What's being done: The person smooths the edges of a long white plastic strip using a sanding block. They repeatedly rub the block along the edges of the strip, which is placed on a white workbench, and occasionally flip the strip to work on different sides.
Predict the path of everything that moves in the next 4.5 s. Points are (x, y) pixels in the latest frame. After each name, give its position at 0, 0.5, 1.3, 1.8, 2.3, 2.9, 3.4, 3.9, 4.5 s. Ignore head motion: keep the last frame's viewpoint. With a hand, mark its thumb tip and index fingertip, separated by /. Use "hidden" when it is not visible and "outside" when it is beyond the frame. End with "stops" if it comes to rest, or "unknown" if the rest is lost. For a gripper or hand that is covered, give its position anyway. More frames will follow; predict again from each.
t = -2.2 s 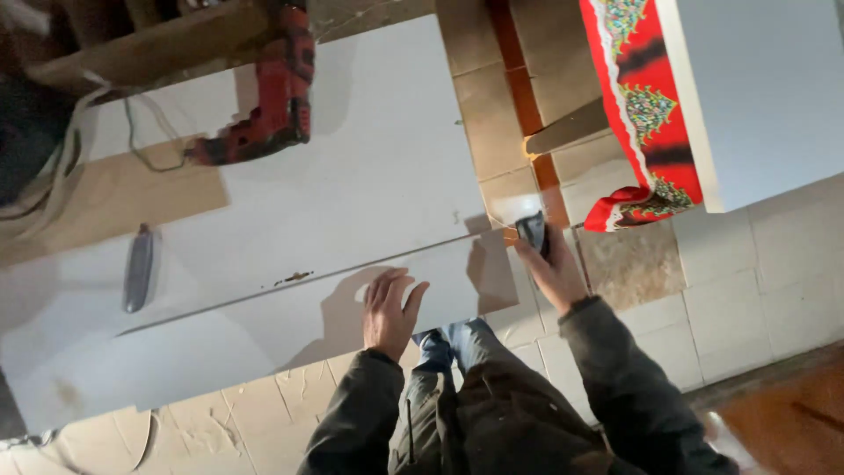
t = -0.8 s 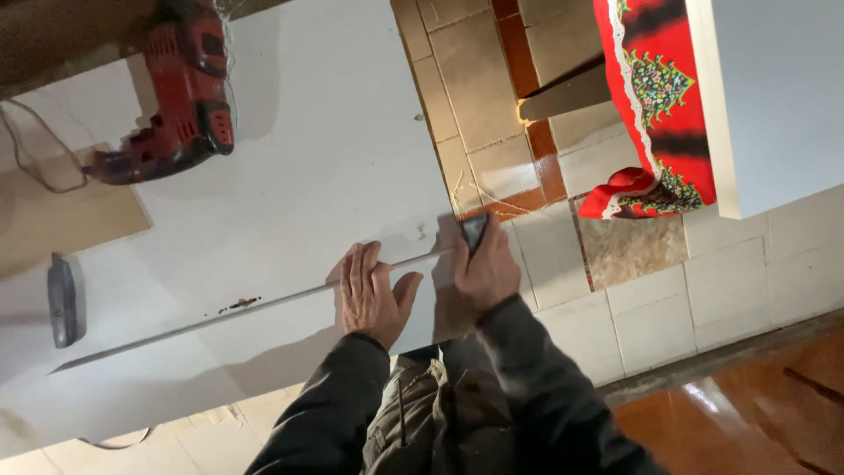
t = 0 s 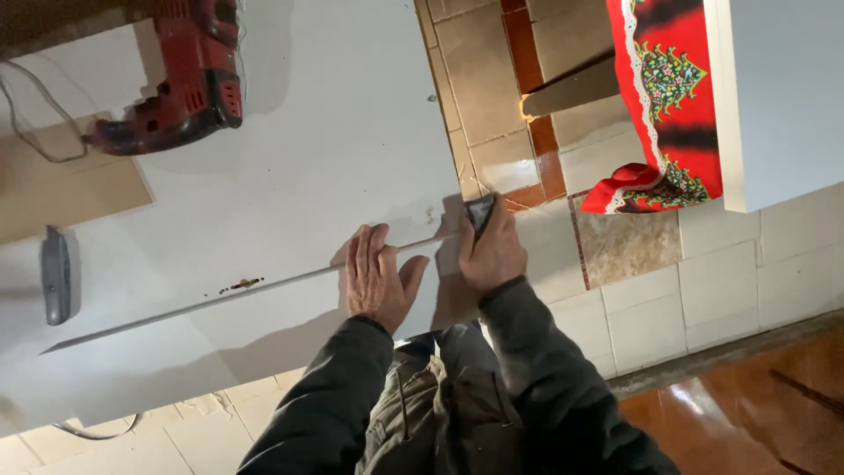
black sanding block: (480, 215) (480, 227) (560, 337) (482, 328) (246, 389) (309, 369) (450, 330) (450, 336) (251, 390)
long white plastic strip: (270, 325) (273, 323) (290, 329) (296, 330) (278, 324) (271, 330) (275, 325) (293, 326) (279, 345)
left hand: (424, 259)/(394, 248) (424, 261)/(395, 248) (512, 388)/(520, 339) (212, 372)/(154, 327) (209, 367)/(175, 315) (209, 371)/(176, 319) (211, 366)/(174, 314) (213, 368)/(178, 319) (166, 381)/(115, 337)
right hand: (468, 234)/(503, 206) (468, 248)/(504, 216) (544, 345)/(570, 321) (489, 335)/(469, 314) (265, 397)/(221, 389) (326, 380)/(286, 375) (449, 336)/(431, 324) (455, 343)/(428, 337) (265, 395)/(229, 388)

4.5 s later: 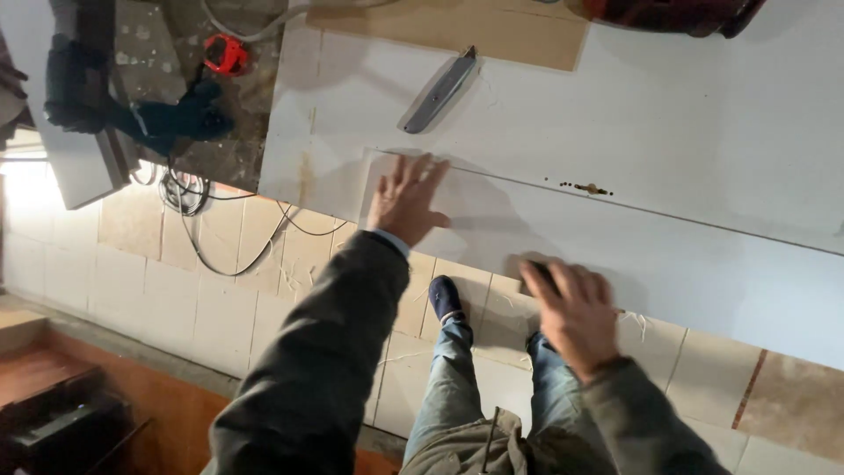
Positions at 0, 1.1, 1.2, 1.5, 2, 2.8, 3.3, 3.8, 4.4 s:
black sanding block: (543, 278) (389, 237) (353, 225) (440, 257) (418, 242) outside outside (780, 237) (723, 235)
long white plastic strip: (593, 253) (512, 230) (517, 228) (515, 233) (548, 234) (503, 255) (593, 240) (592, 250) (588, 249)
left hand: (444, 227)/(445, 160) (372, 192)/(378, 149) (372, 192)/(378, 148) (371, 192)/(379, 149) (369, 190)/(378, 147) (366, 201)/(349, 164) (635, 315)/(632, 243) (630, 313)/(633, 255) (625, 315)/(625, 258)
right hand: (543, 292)/(532, 262) (388, 251)/(374, 222) (360, 245)/(349, 218) (434, 265)/(416, 239) (423, 261)/(404, 229) outside (841, 271)/outside (774, 252)/(780, 215) (717, 244)/(727, 208)

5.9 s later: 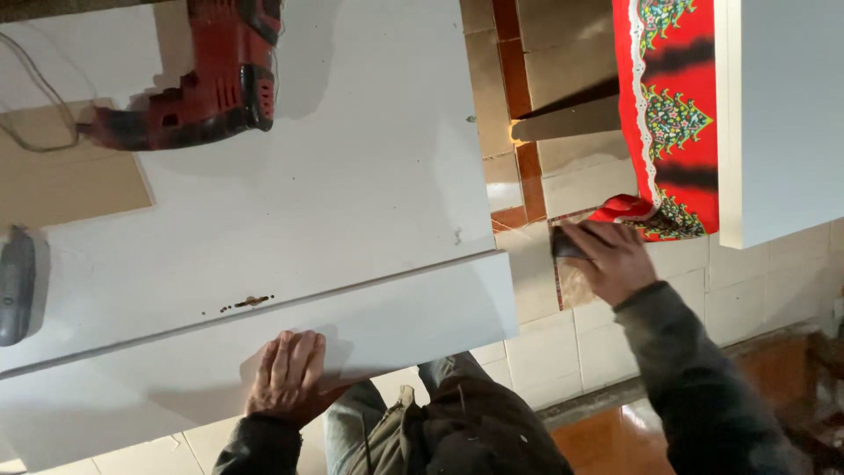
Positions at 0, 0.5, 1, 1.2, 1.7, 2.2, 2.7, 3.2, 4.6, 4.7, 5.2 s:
black sanding block: (572, 241) (405, 275) (257, 310) (314, 288) (63, 358) outside outside outside (433, 242) (229, 335) outside
long white plastic strip: (264, 359) (305, 353) (274, 350) (247, 365) (214, 380) (197, 382) (194, 376) (241, 357) (276, 356) (256, 368) (183, 397)
left hand: (353, 378)/(320, 337) (350, 378)/(322, 337) (285, 403)/(244, 359) (193, 421)/(137, 385) (179, 421)/(131, 391) (170, 418)/(139, 390) (165, 415)/(140, 392) (192, 414)/(170, 384) (258, 410)/(199, 362) (252, 402)/(194, 362) (170, 378)/(129, 347)
right hand: (560, 262)/(557, 224) (411, 292)/(394, 256) (266, 332)/(242, 293) (318, 315)/(295, 278) (82, 374)/(35, 344) outside (26, 394)/outside outside (444, 265)/(426, 238) (257, 348)/(208, 322) outside

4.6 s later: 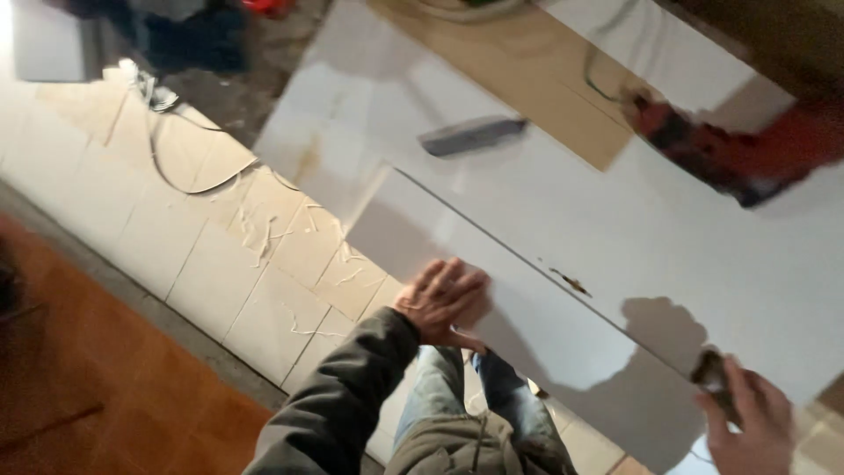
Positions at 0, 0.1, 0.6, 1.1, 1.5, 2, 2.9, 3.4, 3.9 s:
black sanding block: (716, 377) (547, 298) (348, 186) (300, 251) (302, 255) (297, 252) (334, 189) (335, 194) (472, 139)
long white plastic strip: (541, 336) (526, 332) (479, 303) (470, 296) (483, 296) (470, 301) (490, 314) (476, 319) (444, 295)
left hand: (478, 353)/(482, 284) (486, 345)/(484, 282) (482, 282)/(475, 236) (454, 240)/(451, 226) (485, 273)/(478, 238) (475, 267)/(466, 237) (494, 275)/(487, 248) (483, 269)/(484, 251) (441, 250)/(421, 193)
right hand: (702, 400)/(717, 371) (550, 322)/(556, 279) (375, 196)/(337, 182) (337, 244)/(300, 234) (341, 245)/(302, 235) (332, 243)/(297, 238) (351, 214)/(323, 194) (360, 209)/(324, 190) (475, 164)/(469, 126)

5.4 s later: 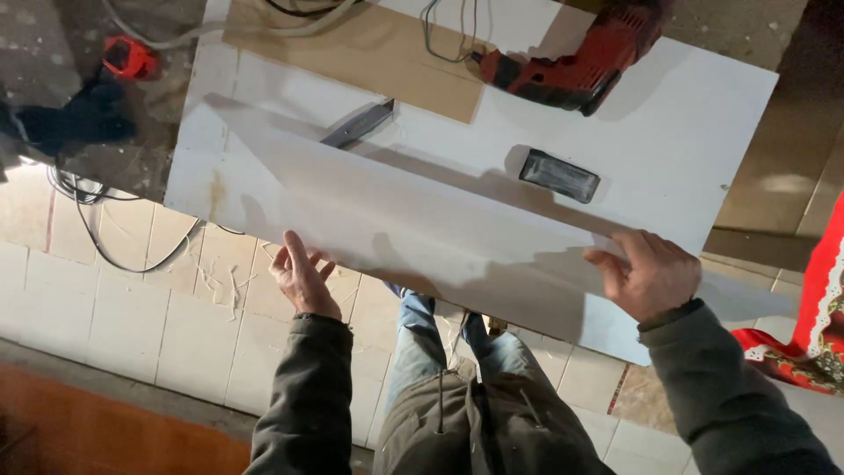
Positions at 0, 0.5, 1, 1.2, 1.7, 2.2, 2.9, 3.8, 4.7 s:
black sanding block: (559, 175) (559, 175) (544, 179) (495, 183) (276, 208) (261, 274) (263, 262) (272, 211) (381, 201)
long white plastic strip: (488, 248) (476, 282) (448, 277) (429, 275) (418, 290) (417, 285) (420, 271) (373, 277) (396, 254)
left hand: (290, 239)/(296, 246) (316, 264)/(318, 264) (389, 270)/(359, 245) (401, 246)/(378, 214) (416, 244)/(410, 212) (385, 241)/(384, 218) (394, 225)/(384, 201) (380, 231)/(370, 205) (331, 218)/(288, 199)
right hand: (586, 253)/(614, 245) (568, 273)/(582, 271) (541, 206)/(549, 160) (496, 200)/(493, 155) (304, 218)/(263, 215) (289, 265)/(252, 266) (298, 250)/(252, 255) (300, 228)/(260, 219) (391, 225)/(375, 196)

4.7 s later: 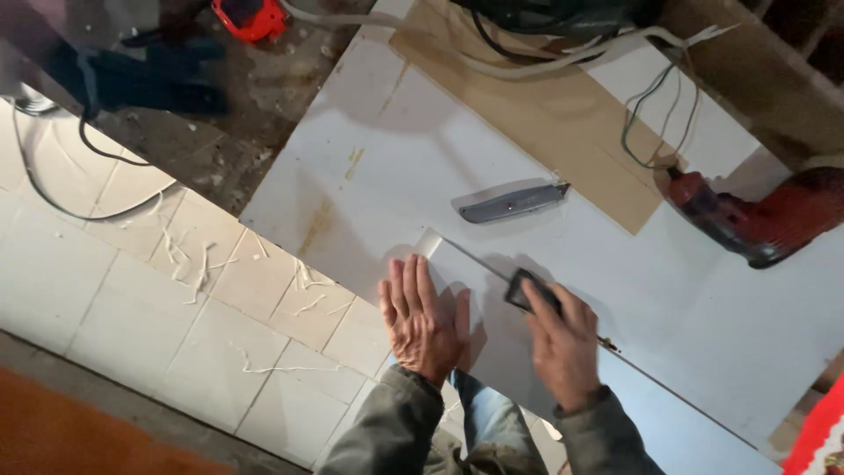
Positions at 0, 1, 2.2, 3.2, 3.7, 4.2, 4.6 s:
black sanding block: (533, 294) (512, 277) (452, 250) (712, 412) (694, 423) (696, 425) outside
long white plastic strip: (567, 383) (569, 376) (592, 381) (564, 384) (605, 404) (612, 418) (622, 410)
left hand: (466, 297)/(421, 260) (452, 291)/(419, 258) (463, 296)/(421, 263) (470, 297)/(438, 266) outside/(654, 414) outside/(652, 415) outside/(643, 407)
right hand: (531, 321)/(527, 286) (504, 302)/(502, 262) (460, 289)/(457, 242) (698, 428)/(704, 403) (692, 436)/(697, 414) (702, 442)/(703, 421) outside

